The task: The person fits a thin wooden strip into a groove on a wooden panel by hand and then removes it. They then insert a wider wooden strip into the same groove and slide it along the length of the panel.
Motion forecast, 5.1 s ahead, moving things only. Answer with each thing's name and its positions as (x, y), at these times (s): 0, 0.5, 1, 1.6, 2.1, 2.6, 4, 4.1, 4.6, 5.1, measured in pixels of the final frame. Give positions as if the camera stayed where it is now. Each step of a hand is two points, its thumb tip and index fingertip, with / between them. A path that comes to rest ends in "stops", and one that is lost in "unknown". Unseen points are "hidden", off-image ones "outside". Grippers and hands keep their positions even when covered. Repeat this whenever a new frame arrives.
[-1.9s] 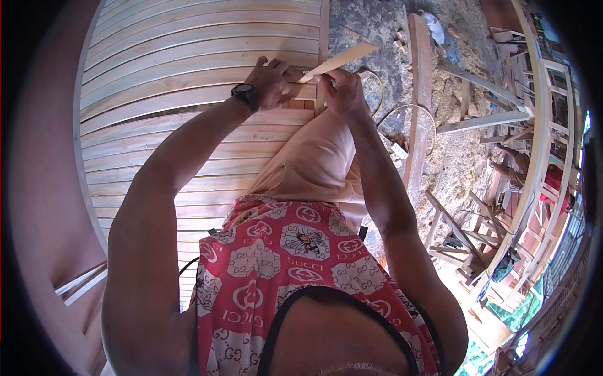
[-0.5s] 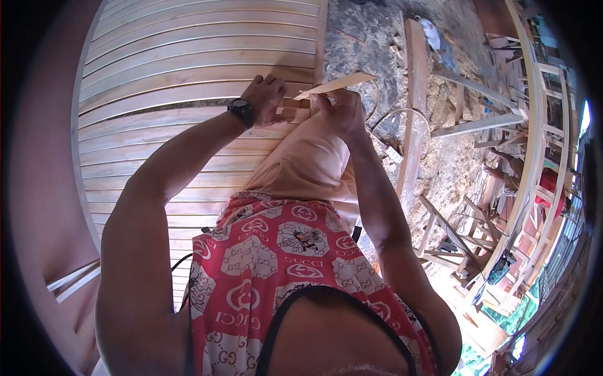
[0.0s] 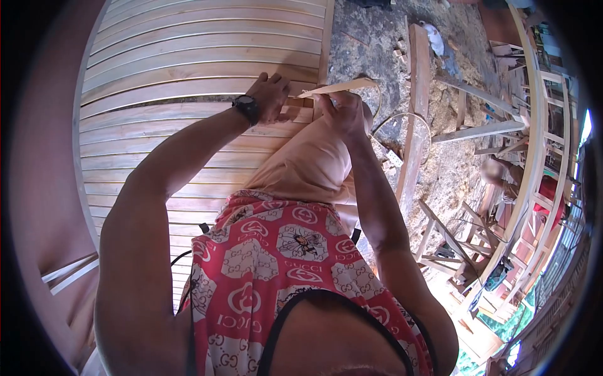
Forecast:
thin pale wooden strip: (337, 87) (338, 86) (341, 86) (342, 87) (341, 102) (341, 108) (337, 113) (337, 113) (387, 109) (406, 94)
left hand: (288, 119)/(285, 92) (290, 114)/(283, 94) (289, 110)/(286, 92) (292, 110)/(290, 102) (280, 134)/(285, 103) (283, 131)/(284, 104) (285, 128)/(285, 111) (284, 128)/(287, 114) (282, 132)/(286, 115) (284, 135)/(283, 112)
right hand: (316, 96)/(316, 91) (317, 94)/(317, 90) (320, 95)/(319, 90) (319, 96)/(319, 85) (323, 112)/(320, 107) (321, 117)/(319, 114) (312, 117)/(312, 109) (316, 115)/(312, 110) (348, 116)/(349, 110) (393, 100)/(393, 94)

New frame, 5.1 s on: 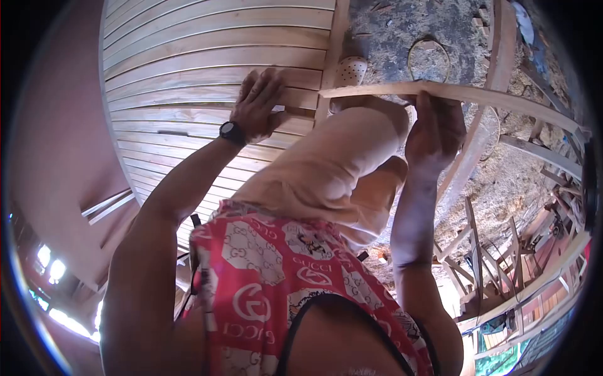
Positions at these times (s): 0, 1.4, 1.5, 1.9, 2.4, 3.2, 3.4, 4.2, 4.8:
thin pale wooden strip: (448, 91) (316, 121) (216, 101) (173, 148) (172, 143) (188, 64) (209, 46) (363, 164) (334, 102)
slim dark metal tool: (173, 133) (173, 133) (173, 133) (173, 133) (173, 133) (202, 63) stops
left hand: (285, 111)/(284, 84) (289, 127)/(280, 89) (290, 122)/(285, 87) (289, 127)/(278, 87) (289, 126)/(279, 87) (289, 131)/(282, 91) (292, 126)/(282, 83) (281, 91)/(285, 86) (282, 124)/(280, 103)
right hand: (424, 96)/(425, 85) (278, 139)/(281, 136) (247, 136)/(241, 131) (187, 143)/(185, 137) (187, 138)/(187, 133) (220, 67)/(224, 53) (215, 71)/(228, 55) (300, 155)/(303, 142) (295, 120)/(298, 113)

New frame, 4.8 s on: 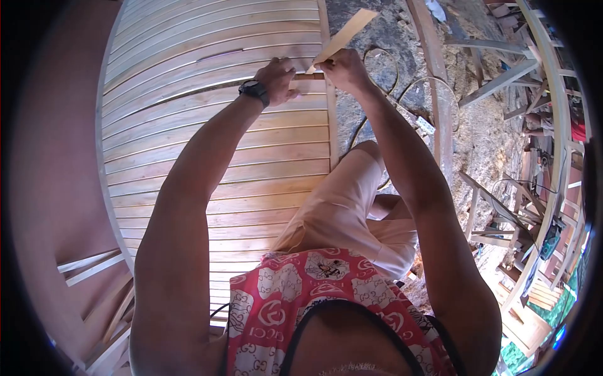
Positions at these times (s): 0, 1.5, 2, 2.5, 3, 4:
thin pale wooden strip: (342, 39) (335, 27) (335, 25) (336, 26) (338, 26) (348, 56)
left hand: (296, 93)/(292, 74) (298, 90)/(291, 72) (299, 88)/(291, 73) (299, 88)/(291, 75) (301, 88)/(291, 78) (298, 103)/(291, 87)
right hand: (315, 64)/(315, 60) (313, 60)/(313, 56) (314, 60)/(313, 56) (314, 61)/(313, 57) (314, 65)/(312, 57) (319, 79)/(319, 75)

